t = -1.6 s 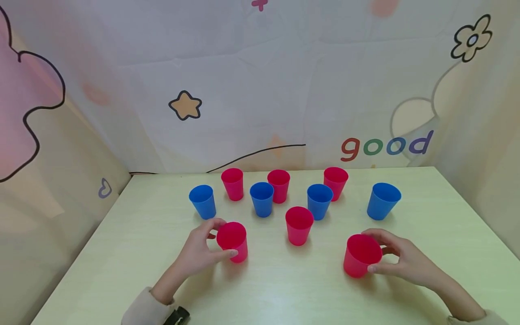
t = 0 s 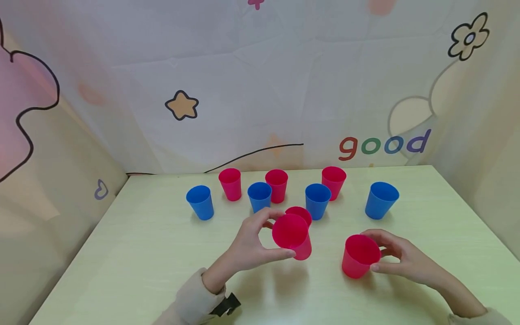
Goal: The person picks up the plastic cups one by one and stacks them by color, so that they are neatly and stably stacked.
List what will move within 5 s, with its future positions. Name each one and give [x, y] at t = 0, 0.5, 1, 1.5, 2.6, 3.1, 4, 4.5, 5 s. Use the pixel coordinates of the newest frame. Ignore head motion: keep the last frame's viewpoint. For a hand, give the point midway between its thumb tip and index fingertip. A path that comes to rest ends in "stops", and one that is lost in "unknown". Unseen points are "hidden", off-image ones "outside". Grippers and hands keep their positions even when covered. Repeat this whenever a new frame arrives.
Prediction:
red plastic cup: [360, 256] [360, 256] [360, 257] [359, 261] [358, 265] stops
red plastic cup: [292, 237] [313, 236] [330, 230] [346, 226] [361, 239] [362, 243] stops
left hand: [291, 227] [310, 225] [325, 220] [340, 216] [356, 229] [358, 234] [359, 240] [354, 236] [339, 234]

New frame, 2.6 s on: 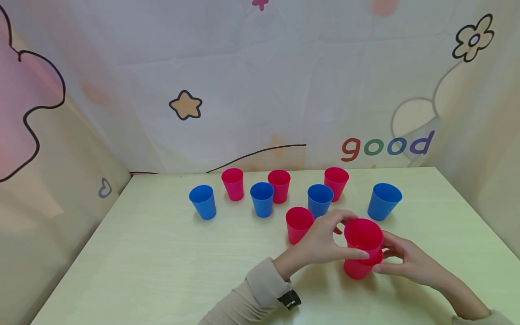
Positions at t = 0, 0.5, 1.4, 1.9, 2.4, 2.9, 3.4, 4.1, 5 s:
left hand: [359, 230] [360, 235] [362, 241] [356, 237] [341, 235] [322, 227] [303, 219] [299, 213] [300, 215]

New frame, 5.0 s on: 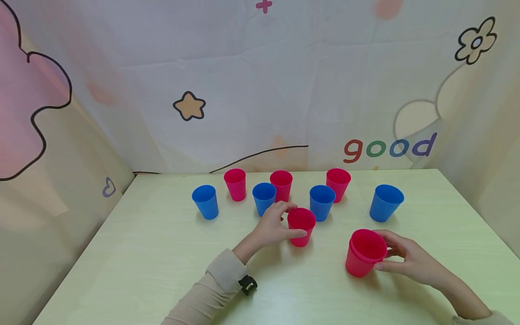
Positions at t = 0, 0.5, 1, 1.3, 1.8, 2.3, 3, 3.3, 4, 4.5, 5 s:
red plastic cup: [301, 227] [303, 227] [308, 223] [313, 221] [322, 220] [333, 217] [349, 216] [356, 215] [370, 221] [372, 226] [371, 232]
left hand: [301, 216] [303, 215] [309, 212] [313, 210] [320, 209] [331, 205] [345, 205] [351, 206] [366, 210] [368, 215] [367, 220]

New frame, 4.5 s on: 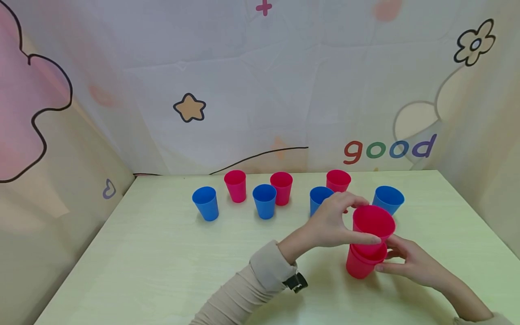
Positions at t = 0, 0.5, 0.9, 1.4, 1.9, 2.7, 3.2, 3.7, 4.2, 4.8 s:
red plastic cup: [372, 227] [371, 233] [371, 236] [370, 241] stops
left hand: [368, 216] [367, 222] [366, 227] [366, 231] [365, 235] [343, 229] [318, 222] [298, 220] [274, 212] [249, 192]

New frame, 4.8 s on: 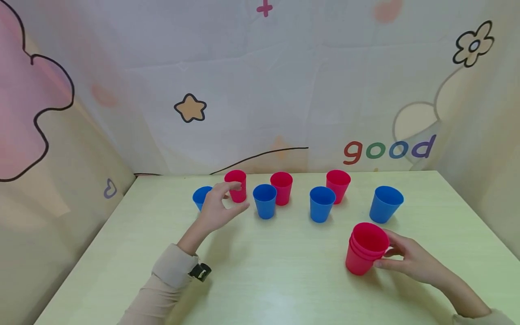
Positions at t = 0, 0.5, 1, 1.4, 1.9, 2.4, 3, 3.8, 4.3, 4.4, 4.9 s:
left hand: [249, 192] [237, 178] [232, 174] [234, 173] [236, 174] [239, 178] [240, 178] [241, 175] [241, 172] stops

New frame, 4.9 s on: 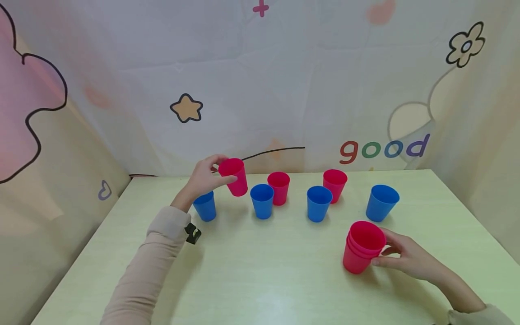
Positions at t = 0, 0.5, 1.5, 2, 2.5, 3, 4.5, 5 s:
red plastic cup: [234, 177] [236, 179] [259, 184] [273, 187] [292, 190] [306, 190] [362, 210] [364, 220]
left hand: [237, 168] [240, 171] [260, 176] [274, 180] [290, 183] [303, 183] [356, 201] [359, 210]

